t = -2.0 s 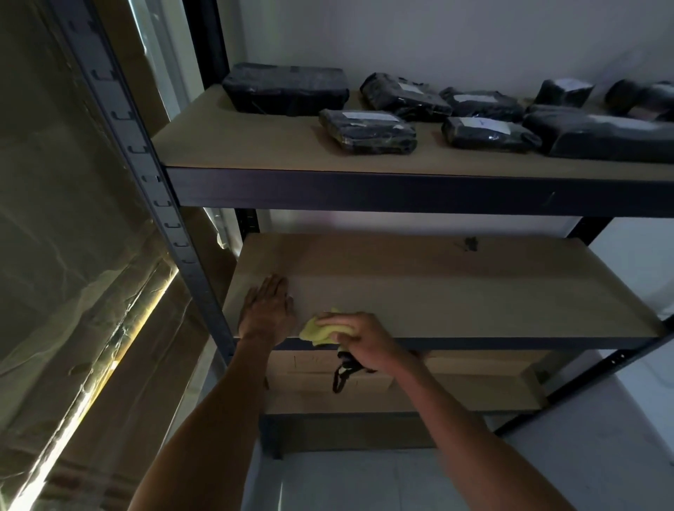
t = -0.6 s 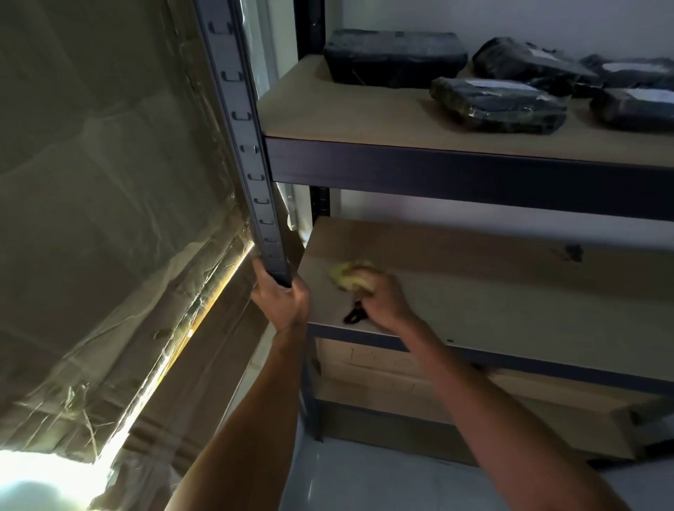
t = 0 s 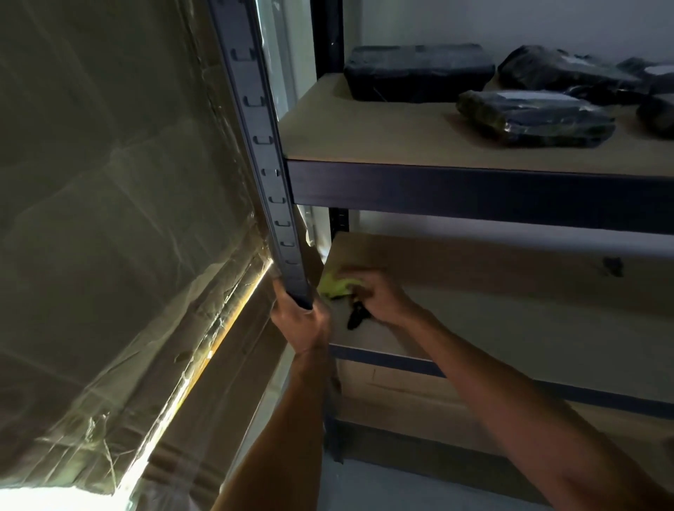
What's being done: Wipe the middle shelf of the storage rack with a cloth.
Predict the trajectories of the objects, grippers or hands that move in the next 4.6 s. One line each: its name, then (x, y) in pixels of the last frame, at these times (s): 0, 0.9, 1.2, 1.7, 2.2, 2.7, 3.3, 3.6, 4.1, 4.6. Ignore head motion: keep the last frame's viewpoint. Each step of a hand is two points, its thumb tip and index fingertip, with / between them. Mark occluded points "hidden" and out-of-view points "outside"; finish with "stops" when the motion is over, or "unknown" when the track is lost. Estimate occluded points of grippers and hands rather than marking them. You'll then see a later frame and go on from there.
yellow cloth with black trim: (338, 287) (335, 286) (348, 330) (355, 338) (350, 345) (365, 346) (577, 385) (472, 400) (474, 370) (587, 389)
left hand: (306, 279)/(290, 271) (308, 278)/(296, 272) (308, 276)/(293, 267) (309, 272)/(287, 262) (306, 277)/(279, 260) (310, 279)/(282, 259) (358, 317)/(317, 289) (363, 344)/(357, 301) (384, 321)/(378, 295) (423, 314)/(416, 286)
right hand: (355, 293)/(336, 277) (331, 298)/(322, 286) (343, 346)/(331, 332) (347, 379)/(335, 355) (352, 372)/(335, 350) (388, 364)/(351, 344) (554, 402)/(586, 371) (490, 405)/(521, 415) (483, 365)/(511, 391) (593, 381)/(620, 409)

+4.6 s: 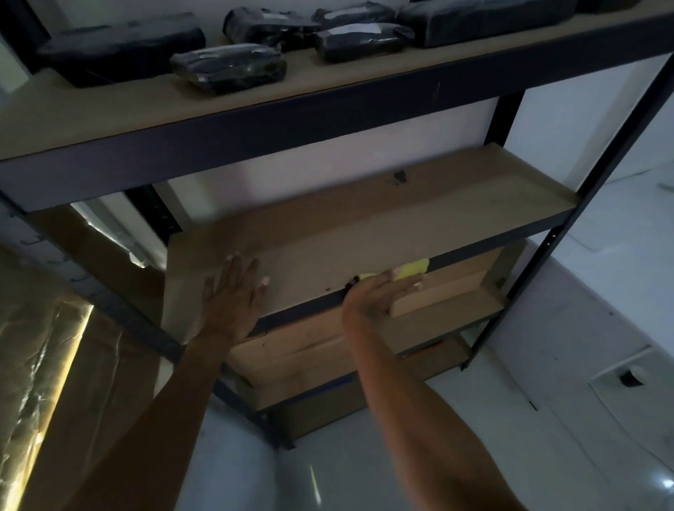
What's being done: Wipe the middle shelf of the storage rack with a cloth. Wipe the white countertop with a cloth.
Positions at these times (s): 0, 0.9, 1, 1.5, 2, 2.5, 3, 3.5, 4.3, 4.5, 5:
yellow cloth with black trim: (397, 273) (511, 232) (525, 225) (598, 222) (479, 203) (454, 215) (443, 227) (560, 174) outside outside (630, 199)
left hand: (264, 278)/(253, 257) (416, 233)/(405, 217) (420, 230)/(406, 215) (422, 229)/(403, 215) (417, 231)/(400, 215) (403, 229)/(389, 218) (390, 243)/(375, 235) (508, 207)/(474, 190) outside outside (614, 216)/(588, 206)
right hand: (395, 265)/(421, 275) (514, 226)/(532, 234) (530, 220)/(549, 228) (611, 218)/(621, 224) (488, 211)/(473, 200) (464, 225)/(450, 211) (459, 231)/(438, 218) (581, 187)/(555, 164) outside outside (643, 207)/(628, 199)

